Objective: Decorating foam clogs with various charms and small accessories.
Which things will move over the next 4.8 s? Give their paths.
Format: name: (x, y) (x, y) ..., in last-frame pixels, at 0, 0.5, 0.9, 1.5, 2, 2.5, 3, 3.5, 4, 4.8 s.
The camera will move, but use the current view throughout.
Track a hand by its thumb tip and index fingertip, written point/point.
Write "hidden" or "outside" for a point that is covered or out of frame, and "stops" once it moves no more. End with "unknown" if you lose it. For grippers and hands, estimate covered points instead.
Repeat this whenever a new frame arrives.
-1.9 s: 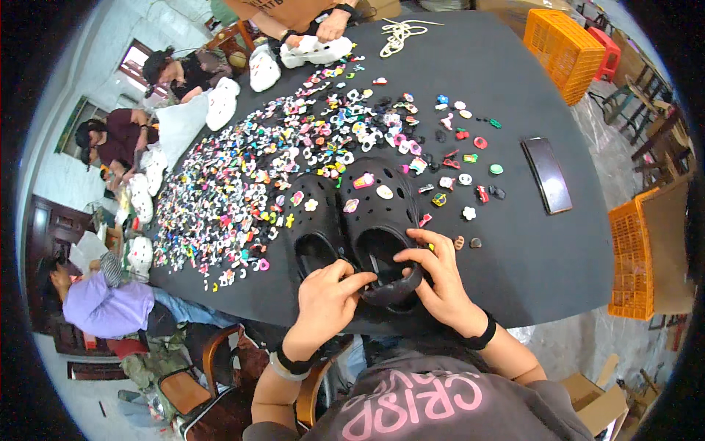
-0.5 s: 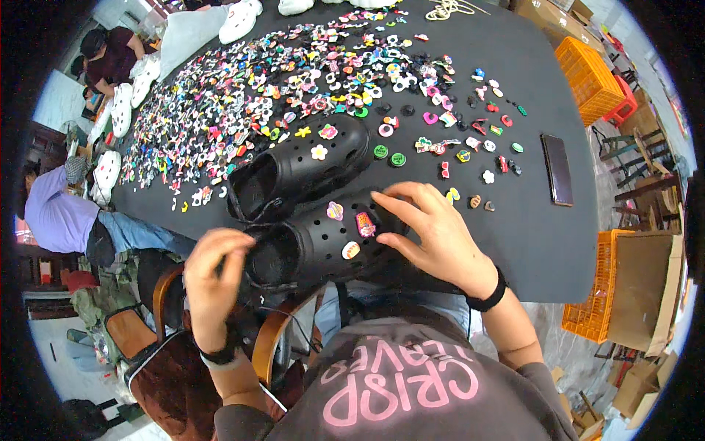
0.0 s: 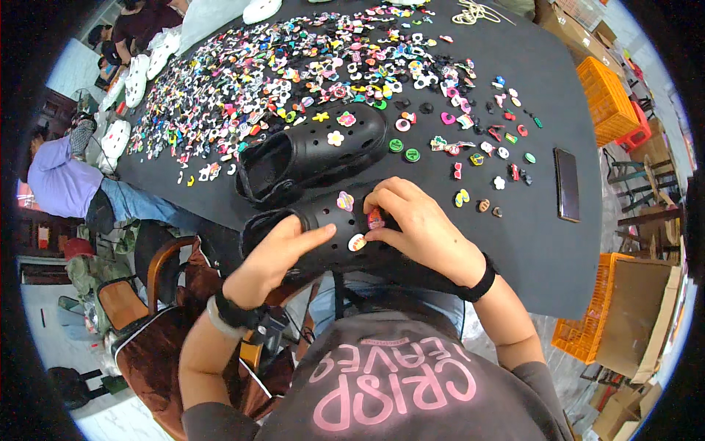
black foam clog: (328, 232) (344, 247) (371, 254) (364, 246) (369, 233) (374, 235) (374, 234) (368, 235) (359, 241) (363, 241)
red-pink drink cup charm: (374, 218) (403, 271) (428, 285) (456, 270) (478, 258) (473, 169) (474, 182) stops
purple planet charm: (345, 201) (381, 251) (420, 257) (396, 240) (392, 204) (398, 211) (398, 213) (396, 217) (385, 219) (390, 221)
white and orange oval charm: (357, 241) (379, 282) (385, 282) (394, 281) (401, 254) (397, 258) (396, 260) (397, 261) stops
left hand: (333, 231)/(340, 215) (376, 280)/(389, 252) (407, 272)/(420, 260) (385, 234)/(403, 239) (385, 201)/(404, 219) (375, 200)/(397, 218) (372, 202)/(395, 215) (374, 201)/(397, 216) (365, 210)/(388, 218) (363, 215)/(385, 222)
right hand: (375, 236)/(376, 213) (403, 283)/(406, 264) (430, 293)/(435, 275) (418, 281)/(426, 271) (471, 274)/(487, 262) (476, 173)/(477, 168) (480, 182)/(483, 173) (458, 219)/(458, 205) (391, 237)/(397, 219) (394, 243)/(403, 231)

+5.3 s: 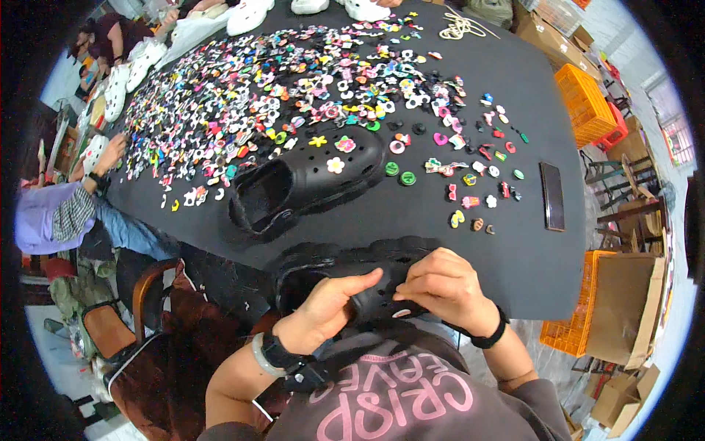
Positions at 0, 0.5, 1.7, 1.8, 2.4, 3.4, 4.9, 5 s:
black foam clog: (363, 282) (360, 283) (364, 269) (367, 268) (379, 268) stops
purple planet charm: (403, 269) (404, 280) (411, 292) (417, 285) (488, 189) (487, 175) stops
white and orange oval charm: (401, 313) (403, 310) hidden hidden (389, 293) (378, 295) (404, 293) (402, 294)
left hand: (371, 266)/(390, 273) (369, 255)/(396, 263) (360, 235)/(382, 244) (360, 233)/(383, 243) (362, 232)/(385, 242) (355, 233)/(378, 243) (390, 256)/(398, 258) (389, 257)/(397, 258)
right hand: (404, 298)/(405, 288) (403, 295)/(405, 270) (403, 299)/(414, 290) (406, 309)/(416, 300) (486, 194)/(491, 187) (490, 253)/(496, 250) (406, 302)/(410, 286) (405, 303)/(410, 287)

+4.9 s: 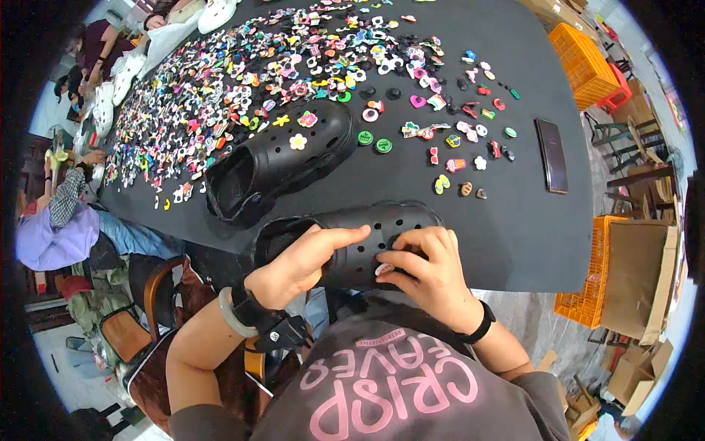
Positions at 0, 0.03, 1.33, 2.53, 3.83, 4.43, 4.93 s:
black foam clog: (350, 247) (350, 247) (353, 244) (322, 220) (263, 203) (265, 213) (247, 210)
black foam clog: (282, 158) (282, 158) (282, 158) (282, 158) (271, 131) (275, 137) (272, 126)
white and orange oval charm: (383, 269) (381, 270) hidden (393, 111) stops
yellow starfish charm: (281, 120) (281, 120) (281, 120) (281, 120) (281, 120) (281, 120) (347, 174)
pink hibiscus charm: (307, 119) (307, 119) (307, 119) (307, 119) (303, 118) (301, 116) (342, 176)
white plumeria flower charm: (297, 141) (297, 141) (297, 141) (297, 141) (282, 132) (280, 129) hidden
left hand: (365, 230)/(377, 232) (365, 231)/(377, 232) (360, 230)/(372, 237) (293, 217)/(299, 220) (250, 124)/(249, 124) (267, 118)/(261, 121) (293, 198)/(295, 167)
right hand: (387, 279)/(388, 261) (387, 279)/(388, 262) (454, 230)/(464, 219) (423, 229)/(417, 197) (304, 249)/(308, 175) (326, 259)/(310, 201) (424, 216)/(454, 142)

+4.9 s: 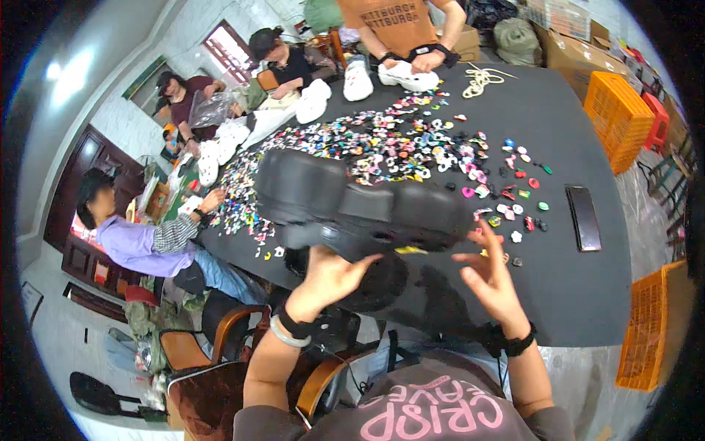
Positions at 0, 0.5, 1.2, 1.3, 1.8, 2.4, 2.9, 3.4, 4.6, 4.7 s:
black foam clog: (361, 209) (406, 238) (455, 313) (459, 315) (472, 305) (465, 310) (465, 308) (465, 309) stops
yellow starfish charm: (412, 243) (457, 294) (493, 317) (495, 320) (506, 301) (502, 304) (503, 304) (498, 306) hidden hidden
pink hibiscus charm: (407, 247) (445, 317) (496, 347) (497, 349) (505, 333) (504, 337) (504, 335) (504, 335) (501, 342) (500, 344)
white plumeria flower charm: hidden hidden (471, 349) (473, 350) (486, 334) (485, 341) (485, 339) (484, 340) (480, 346) (480, 347)
left hand: (372, 256)/(374, 236) (433, 312)/(431, 291) (461, 342)/(457, 323) (461, 345)/(461, 326) (482, 306)/(490, 306) (485, 325)/(494, 315) (486, 321)/(493, 313) (486, 320)/(493, 309) stops
right hand: (458, 273)/(483, 220) (474, 293)/(470, 271) (524, 326)/(529, 301) (524, 331)/(528, 306) (504, 329)/(509, 299) (495, 339)/(502, 314) (493, 338)/(504, 323) (495, 335)/(504, 332) (495, 339)/(510, 329) (498, 339)/(511, 331)

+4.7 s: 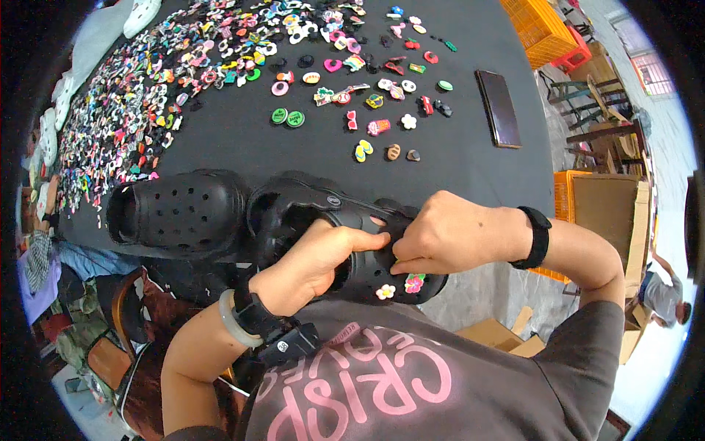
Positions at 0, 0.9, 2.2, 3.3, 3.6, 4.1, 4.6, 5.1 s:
yellow starfish charm: hidden hidden hidden hidden (466, 220) (392, 132) (399, 137) (399, 137)
pink hibiscus charm: (414, 283) (415, 289) (408, 298) (414, 282) (415, 266) (415, 270) (419, 270) (413, 271)
white plumeria flower charm: (386, 291) (386, 295) (380, 302) (384, 288) (385, 275) (385, 279) (390, 278) (381, 282)
left hand: (383, 237)/(388, 225) (389, 238)/(399, 232) (386, 249)/(397, 243) (370, 213)/(380, 220) (379, 199)/(387, 211) (374, 203)/(384, 214) (374, 214)/(387, 215) (361, 216)/(376, 217)
right hand: (407, 271)/(422, 256) (407, 277)/(424, 257) (405, 282)/(416, 269) (409, 269)/(419, 253) (480, 233)/(491, 220) (400, 131)/(404, 136) (423, 158)/(436, 163) (394, 438)/(379, 440)

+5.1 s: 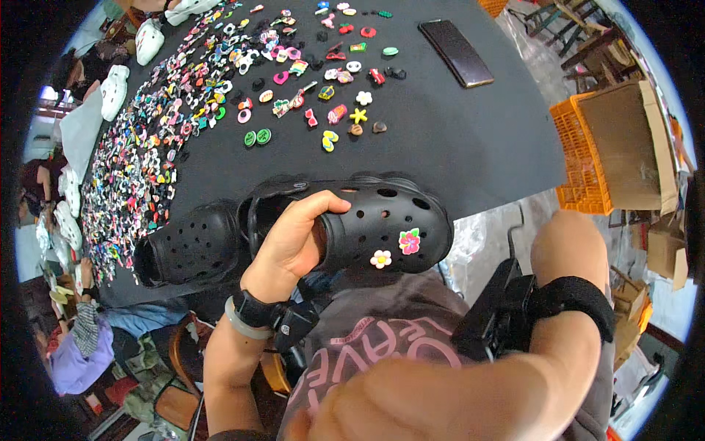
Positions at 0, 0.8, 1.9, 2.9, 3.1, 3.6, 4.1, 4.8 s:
pink hibiscus charm: (410, 240) (412, 236) (408, 252) hidden hidden (293, 81) (290, 87) (290, 87)
white plumeria flower charm: (380, 259) (381, 253) (384, 264) (390, 258) (391, 250) (390, 255) (393, 253) (385, 252)
left hand: (339, 201)/(358, 198) (345, 198)/(359, 199) (353, 212)/(381, 222) (361, 191)/(387, 203) (359, 184)/(384, 195) (356, 191)/(383, 202) (359, 187)/(386, 199) (360, 187)/(386, 197)
right hand: (392, 421)/(360, 422) (444, 301)/(430, 268) (413, 264)/(405, 234) (422, 255)/(426, 239) (508, 261)/(523, 236) (294, 77)/(291, 73) (303, 79)/(295, 62) (389, 266)/(386, 228)

